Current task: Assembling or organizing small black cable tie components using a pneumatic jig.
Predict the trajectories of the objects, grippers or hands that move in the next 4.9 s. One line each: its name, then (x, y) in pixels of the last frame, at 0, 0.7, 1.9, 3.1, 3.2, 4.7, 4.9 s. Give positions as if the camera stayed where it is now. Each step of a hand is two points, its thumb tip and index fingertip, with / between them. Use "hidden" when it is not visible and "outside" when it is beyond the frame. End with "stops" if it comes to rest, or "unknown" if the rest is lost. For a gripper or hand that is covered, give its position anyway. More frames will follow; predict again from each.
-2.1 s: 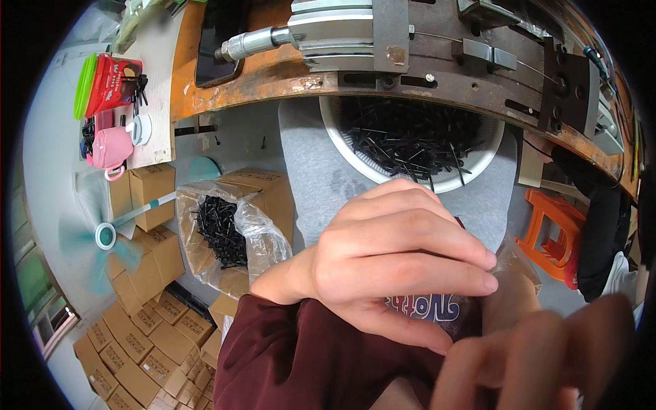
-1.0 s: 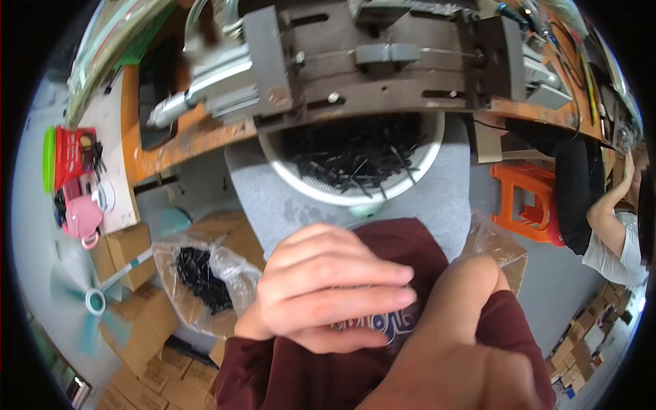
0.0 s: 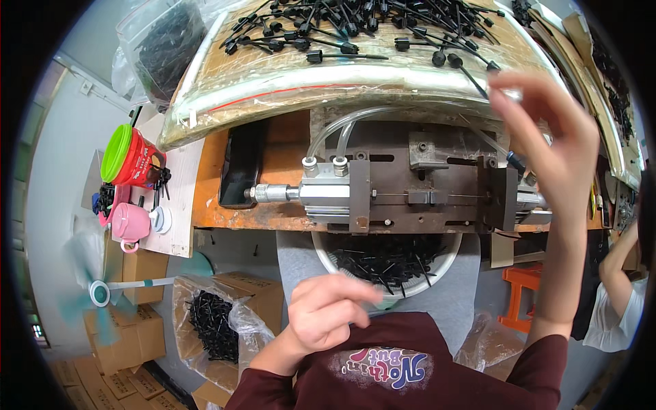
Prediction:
black plastic pin with round head: (468, 75) (508, 81) (416, 210) (429, 189) (429, 190) hidden hidden
black plastic pin with round head: hidden hidden hidden (527, 222) (539, 237) (430, 216) (435, 234)
left hand: (357, 312)/(362, 317) (359, 315)/(376, 317) (427, 253)/(431, 235) (425, 243)/(424, 233) (425, 242)/(424, 233) (364, 275)/(368, 268) (373, 283)/(379, 275)
right hand: (491, 108)/(495, 87) (490, 59)/(479, 37) (450, 249)/(427, 226) (561, 253)/(554, 213) (561, 253)/(555, 209) (420, 236)/(424, 225) (422, 268)/(432, 252)

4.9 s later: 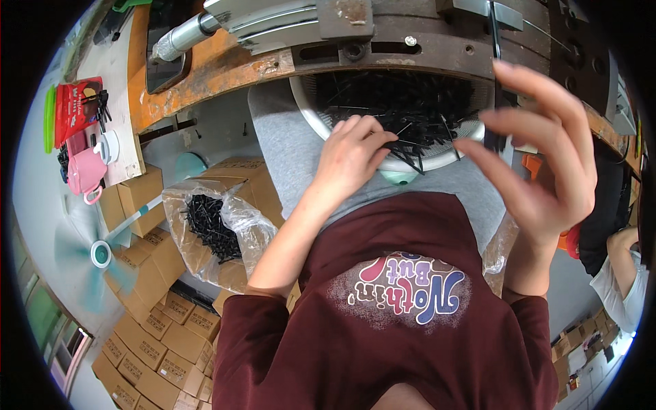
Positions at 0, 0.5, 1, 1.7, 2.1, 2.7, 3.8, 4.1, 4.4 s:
black plastic pin with round head: (497, 82) (447, 157) hidden hidden hidden hidden hidden hidden hidden
bunch of black plastic pins: hidden hidden (411, 168) (419, 193) (343, 138) (364, 174) (360, 176) (303, 160) (299, 151)
left hand: (384, 151)/(391, 139) (382, 134)/(383, 123) (398, 172)/(412, 181) (418, 199)/(425, 199) (354, 154)/(360, 146) (394, 194)/(398, 188) (372, 188)/(378, 191) (318, 158)/(322, 147) (323, 151)/(329, 150)
right hand: (470, 137)/(495, 111) (435, 191)/(447, 178) (440, 166)/(434, 154) (444, 160)/(434, 155) (409, 159)/(408, 142) (400, 232)/(392, 220) (406, 144)/(404, 138) (385, 150)/(393, 146) (388, 145)/(394, 144)

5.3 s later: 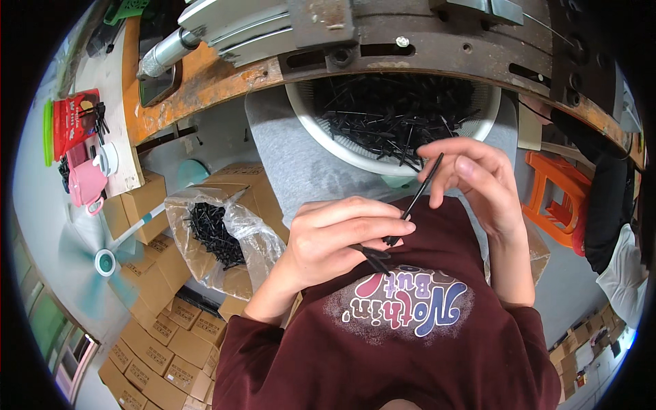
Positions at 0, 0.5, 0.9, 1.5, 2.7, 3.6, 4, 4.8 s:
bunch of black plastic pins: (373, 254) (361, 223) (306, 163) (292, 165) (322, 177) (401, 199) (365, 188) (362, 185)
left hand: (392, 247)/(403, 227) (393, 232)/(388, 201) (320, 170)/(337, 167) (312, 154)/(318, 135) (327, 154)/(350, 163) (411, 199)/(417, 188) (383, 176)/(393, 186) (390, 178)/(393, 157)
right hand: (445, 165)/(427, 147) (424, 142)/(414, 144) (398, 126)/(397, 117) (398, 141)/(400, 137) (457, 145)/(455, 135) (435, 192)/(433, 185) (474, 163)/(479, 155) (480, 175)/(476, 164)

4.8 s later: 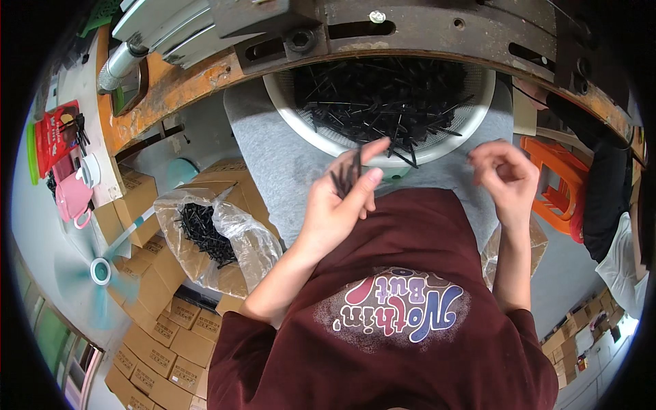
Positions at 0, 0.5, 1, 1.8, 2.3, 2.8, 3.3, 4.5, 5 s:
bunch of black plastic pins: (347, 179) (320, 179) (317, 176) (318, 180) (318, 178) (373, 198) (363, 198) (333, 197) (342, 191)
black plastic pin with round head: hidden hidden hidden hidden hidden hidden hidden (409, 163) (399, 189)
left hand: (378, 172)/(381, 149) (338, 168)/(348, 189) (335, 161)/(350, 153) (331, 162)/(346, 170) (332, 160)/(350, 165) (405, 200)/(411, 201) (399, 206)/(398, 193) (359, 184)/(374, 176) (367, 188)/(375, 170)
right hand: (475, 166)/(471, 154) (414, 114)/(413, 107) (405, 111)/(407, 112) (417, 127)/(421, 111) (452, 119)/(454, 113) (443, 136)/(429, 139) (438, 138)/(423, 139) (420, 174)/(427, 172) (430, 201)/(437, 193)

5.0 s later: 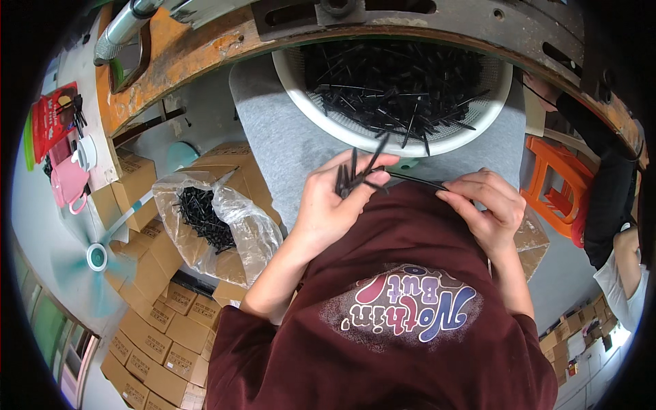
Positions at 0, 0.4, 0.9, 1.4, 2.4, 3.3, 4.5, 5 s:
bunch of black plastic pins: (353, 178) (327, 189) (329, 202) (326, 213) hidden hidden hidden hidden
black plastic pin with round head: (412, 179) (393, 175) (409, 188) (406, 189) (496, 160) outside hidden hidden
left hand: (379, 177)/(388, 158) (370, 180)/(375, 162) (379, 191)/(383, 174) (378, 198)/(382, 174) (428, 171)/(434, 109) (499, 81)/(525, 44) unknown
right hand: (443, 194)/(451, 186) (470, 199)/(479, 195) (463, 196)/(459, 177) (456, 200)/(457, 195) (531, 172)/(538, 168) (561, 180)/(562, 162) unknown

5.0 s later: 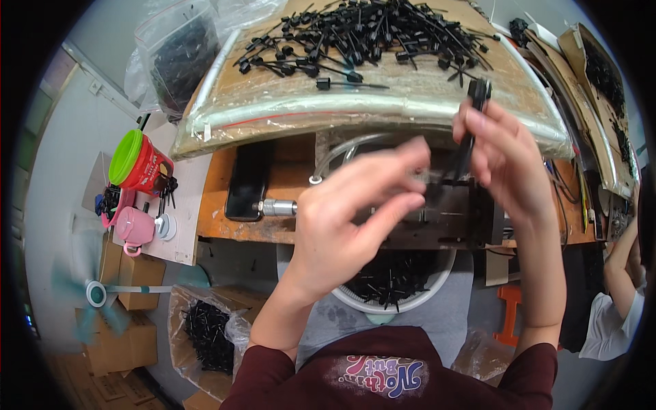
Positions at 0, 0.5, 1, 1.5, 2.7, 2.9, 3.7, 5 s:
small bunch of black round-headed pins: (472, 125) (515, 195) (506, 264) (460, 264) (424, 209) (422, 208) hidden hidden
black plastic pin with round head: (348, 84) (348, 84) (348, 84) (348, 84) (353, 82) (356, 77) (361, 201) (423, 206)
left hand: (411, 203)/(415, 150) (420, 274)/(429, 253) (415, 263)/(422, 244) (426, 285)/(433, 263) (331, 82)/(326, 67) (336, 83)/(332, 70) (365, 256)/(366, 226) (418, 262)/(422, 247)
right hand: (476, 108)/(462, 114) (516, 192)/(512, 179) (486, 252)/(493, 237) (457, 265)/(458, 242) (424, 264)/(427, 251) (424, 262)/(426, 250) (341, 49)/(357, 18) (470, 76)/(476, 73)

